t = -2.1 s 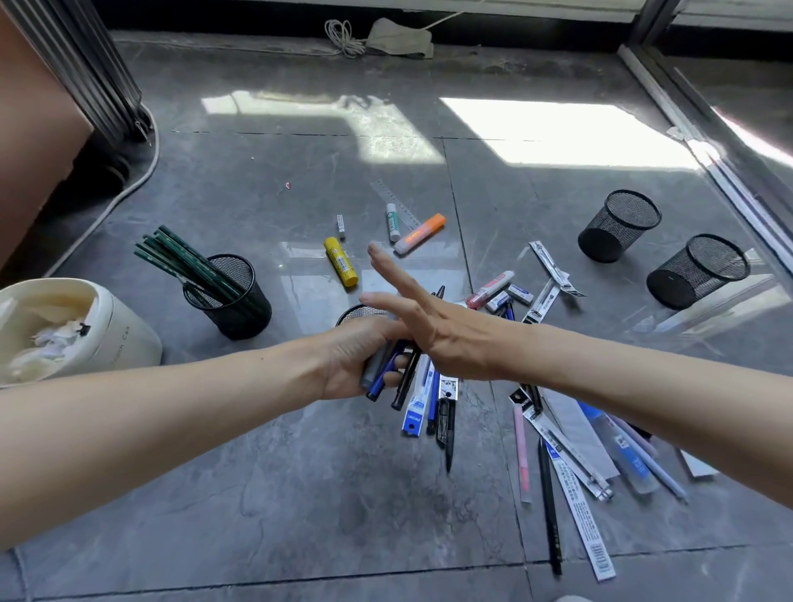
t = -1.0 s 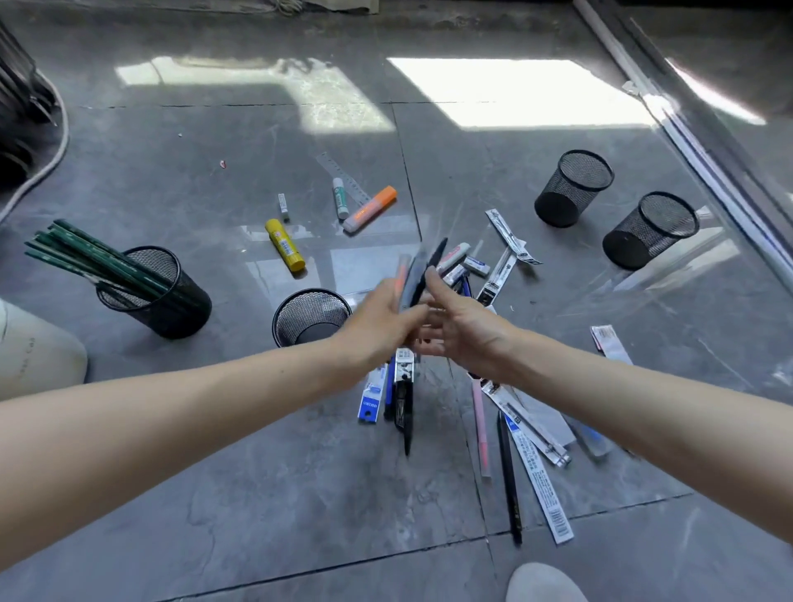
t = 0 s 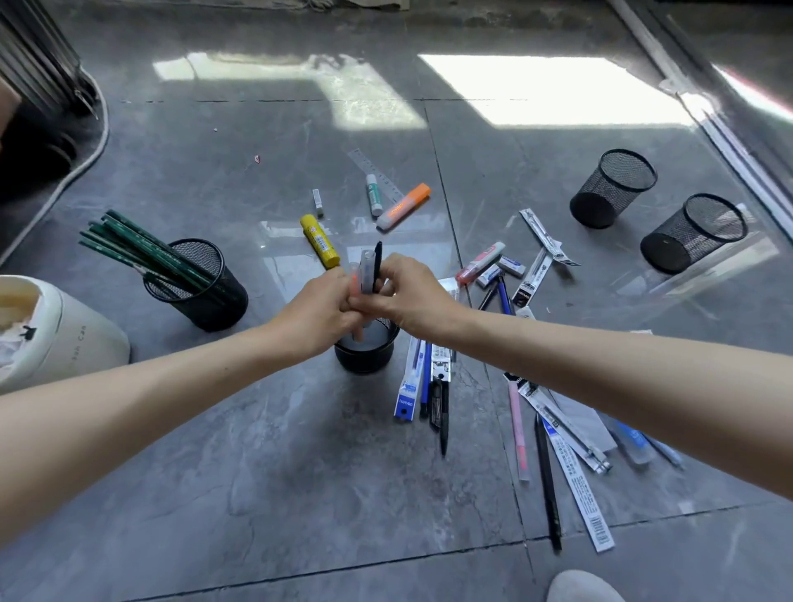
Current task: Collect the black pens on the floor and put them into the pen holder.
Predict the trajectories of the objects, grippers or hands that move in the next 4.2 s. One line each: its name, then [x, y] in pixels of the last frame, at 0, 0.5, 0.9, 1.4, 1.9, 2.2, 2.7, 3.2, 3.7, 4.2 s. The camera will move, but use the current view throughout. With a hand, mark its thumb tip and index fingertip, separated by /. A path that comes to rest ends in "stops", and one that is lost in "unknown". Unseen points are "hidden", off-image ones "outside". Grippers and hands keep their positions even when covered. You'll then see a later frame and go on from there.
small bunch of black, blue, grey and orange pens: [368, 279] [371, 311] stops
large bunch of black and blue pens: hidden hidden hidden [522, 313] [525, 292] [544, 297] [555, 312] [582, 346] [554, 407] [582, 435]
clear refill packet with black header: [560, 422] [560, 422] [560, 422] [560, 422] [560, 422] [560, 422] [560, 422] [560, 422] [570, 465] [560, 473]
left hand: [360, 313]/[370, 315] [400, 283]/[379, 252] [495, 312]/[504, 304] [487, 319]/[482, 311] [485, 319]/[479, 312] [480, 307]/[480, 303] [526, 317]/[517, 334] [505, 321]/[503, 335] [545, 454]/[528, 465] [538, 461]/[537, 459]
right hand: [348, 299]/[358, 300] [418, 271]/[418, 257] [505, 308]/[520, 287] [514, 310]/[522, 313] [518, 304]/[521, 293] [519, 289]/[499, 292] [531, 293]/[530, 300] [548, 351]/[563, 355] [544, 451]/[559, 432] [559, 462]/[586, 457]

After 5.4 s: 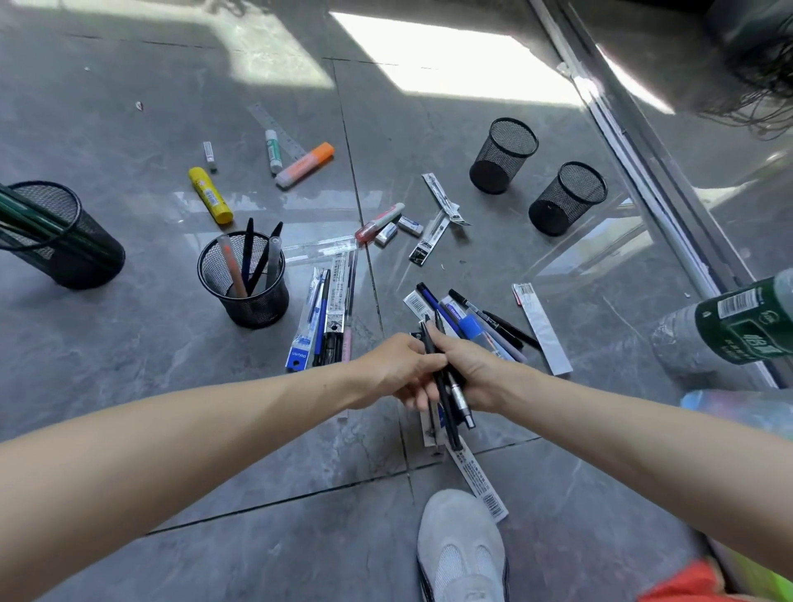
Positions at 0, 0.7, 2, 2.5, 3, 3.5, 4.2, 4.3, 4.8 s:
large bunch of black and blue pens: [446, 379] [400, 339] [412, 325] [422, 315] [401, 314] [406, 326] [381, 323] [382, 324] [401, 324]
left hand: [445, 357]/[440, 381] [344, 311]/[339, 333] [381, 282]/[369, 304] [370, 293]/[361, 307] [395, 315]/[383, 328] [334, 332]/[346, 314] [354, 352]/[338, 351] [341, 335]/[327, 331] [359, 354]/[340, 342]
right hand: [420, 319]/[407, 373] [402, 273]/[376, 330] [371, 314]/[375, 327] [391, 290]/[392, 307] [373, 290]/[374, 306] [368, 330]/[378, 325] [351, 350]/[383, 338] [355, 351]/[380, 343] [372, 350]/[390, 346]

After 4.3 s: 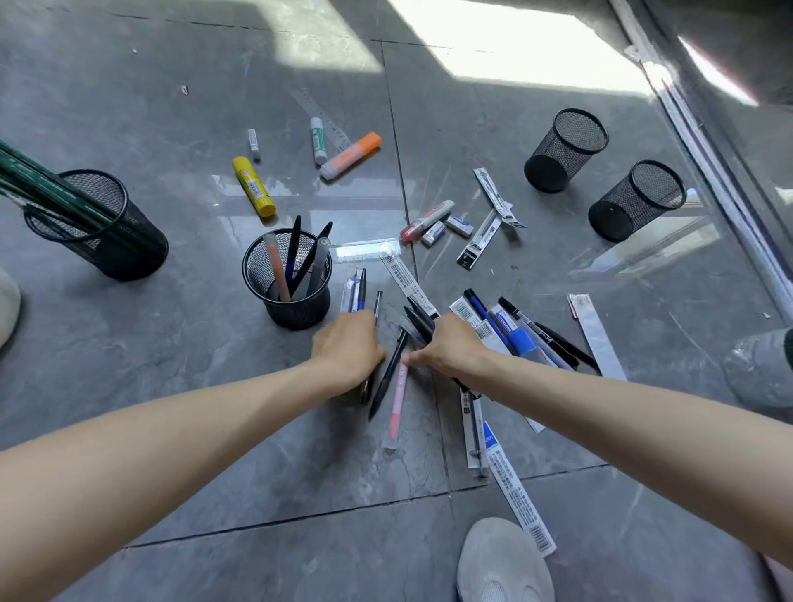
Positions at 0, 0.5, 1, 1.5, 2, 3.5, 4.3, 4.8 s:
large bunch of black and blue pens: [429, 333] [448, 333] [465, 343] [455, 336] [447, 329] [286, 195] [304, 258] [304, 258]
left hand: [385, 342]/[371, 337] [403, 363]/[383, 348] [425, 325]/[419, 317] [402, 333]/[429, 328] [360, 324]/[345, 324] [295, 264]/[285, 237] [298, 231]/[288, 196] [477, 258]/[476, 246]
right hand: [398, 360]/[426, 353] [415, 359]/[435, 356] [430, 318]/[437, 331] [418, 296]/[426, 319] [406, 324]/[423, 331] [211, 194]/[248, 207] [315, 177]/[317, 170] [484, 296]/[478, 285]

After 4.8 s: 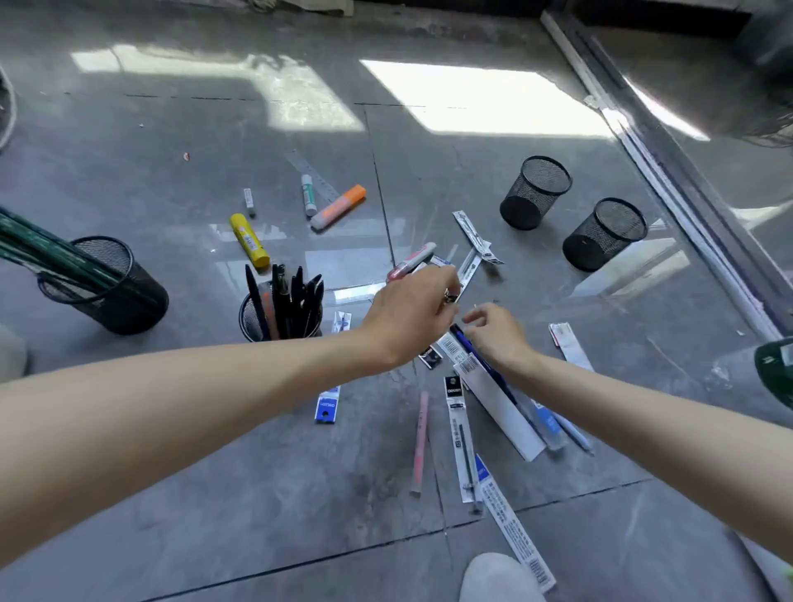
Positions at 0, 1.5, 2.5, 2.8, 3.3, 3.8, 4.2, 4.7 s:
bunch of blue, black and translucent pens: hidden [472, 340] [485, 318] [476, 326] [461, 326] [415, 342] [436, 319] [478, 319]
left hand: [455, 298]/[453, 287] [439, 359]/[465, 351] [468, 333]/[467, 331] [495, 321]/[495, 333] [484, 311]/[481, 333] [447, 309]/[460, 337] [459, 309]/[464, 321] [517, 316]/[507, 316]
right hand: [468, 330]/[462, 320] [482, 362]/[483, 354] [525, 372]/[553, 368] [500, 340]/[507, 342] [480, 329]/[479, 341] [479, 346]/[472, 337] [475, 334]/[460, 306] [493, 265]/[462, 290]

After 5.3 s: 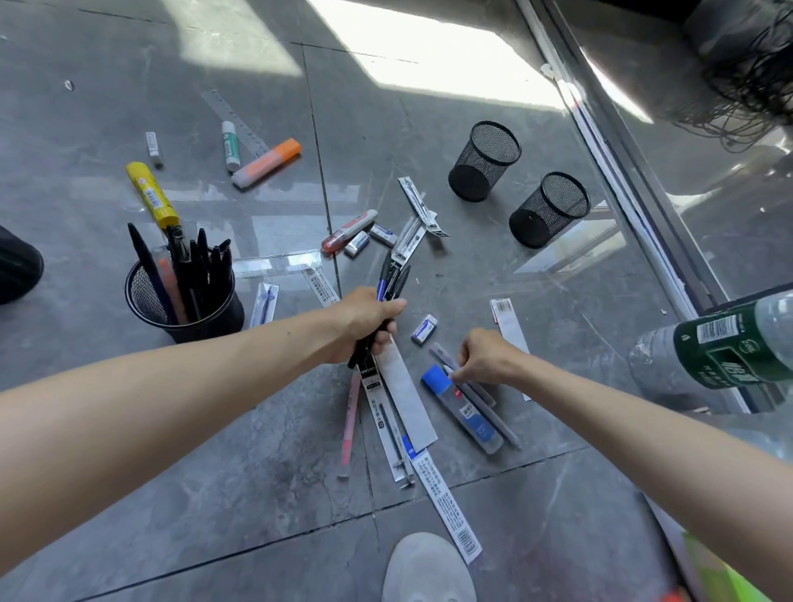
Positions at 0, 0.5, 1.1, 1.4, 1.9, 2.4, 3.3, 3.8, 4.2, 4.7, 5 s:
large bunch of black and blue pens: [201, 273] [201, 273] [201, 273] [201, 273] [201, 273] [201, 273] [201, 273] [201, 273] [201, 273] [201, 273] [179, 262]
bunch of blue, black and translucent pens: [382, 310] [394, 312] [362, 314] [354, 301] [289, 301] [286, 283] [149, 179] [164, 249] [171, 276] [171, 276] [173, 282]
black mesh pen holder: [186, 297] [186, 297] [186, 297] [186, 297] [186, 297] [186, 297] [186, 297] [186, 297] [186, 297] [186, 297] [180, 313]
slim pink pen: [351, 423] [351, 423] [351, 423] [351, 423] [347, 431] [357, 320] [162, 187] [181, 242] [198, 288] stops
left hand: [405, 304]/[394, 310] [438, 326]/[415, 335] [384, 323]/[373, 324] [402, 309]/[377, 315] [312, 304]/[308, 324] [329, 271]/[311, 300] [189, 201]/[182, 225] [202, 272]/[184, 266] [182, 262]/[162, 235] [170, 307]/[147, 267] [172, 315]/[155, 292]
right hand: [454, 380]/[472, 373] [410, 301]/[411, 326] [462, 388]/[476, 386] [386, 305]/[387, 308] [365, 398]/[338, 379] [346, 329]/[342, 315] [99, 170]/[153, 203] [134, 268]/[143, 244] [213, 220]/[188, 164] [182, 318]/[184, 233] [197, 300]/[188, 258]

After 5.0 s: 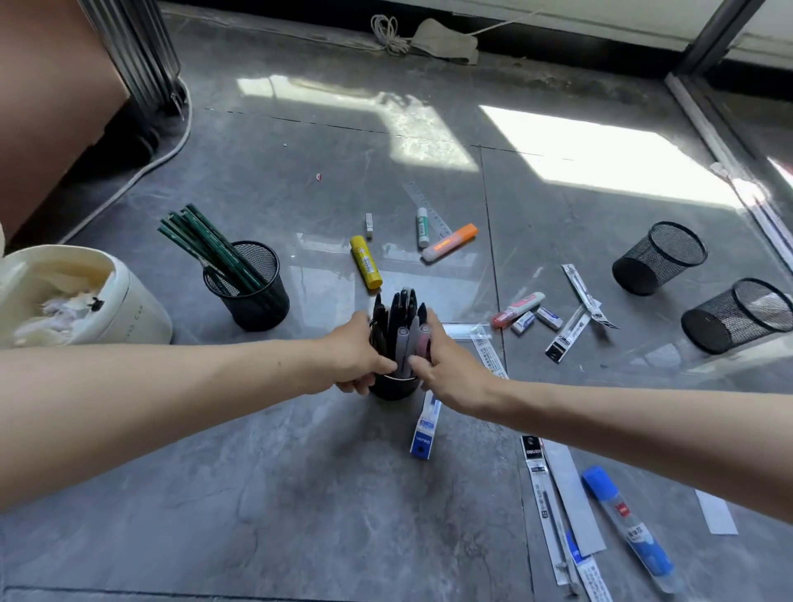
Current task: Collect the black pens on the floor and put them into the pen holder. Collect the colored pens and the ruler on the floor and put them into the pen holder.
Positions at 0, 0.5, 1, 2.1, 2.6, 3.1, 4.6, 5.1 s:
small bunch of black, blue, grey and orange pens: [389, 333] [287, 308] [272, 296] stops
large bunch of black and blue pens: [401, 323] [300, 297] [284, 286] stops
bunch of blue, black and translucent pens: [404, 340] [306, 315] [296, 296] stops
black mesh pen holder: [396, 365] [304, 336] [281, 314] stops
black mesh pen holder: [658, 258] [658, 258] [658, 258] [658, 258] [658, 258] [647, 261] [408, 365] [408, 365]
yellow glue stick: [365, 262] [365, 262] [365, 262] [432, 230] [483, 245] [500, 249] [390, 361] [390, 361]
orange highlighter: [450, 242] [450, 242] [450, 242] [450, 242] [481, 237] hidden [410, 367] [410, 367]
slim pink pen: [421, 344] [325, 312] [307, 297] stops
left hand: [390, 365]/[377, 343] [267, 338]/[278, 332] [292, 353]/[271, 361] [428, 240]/[415, 228] [474, 248]/[471, 235] [507, 264]/[496, 261] [404, 328]/[421, 317] [421, 287]/[440, 292]
right hand: [411, 357]/[407, 320] [407, 394]/[394, 367] [423, 408]/[413, 397] [470, 280]/[462, 283] [577, 277]/[573, 256] [648, 260]/[634, 261] [516, 326]/[485, 315] [525, 327]/[528, 320]

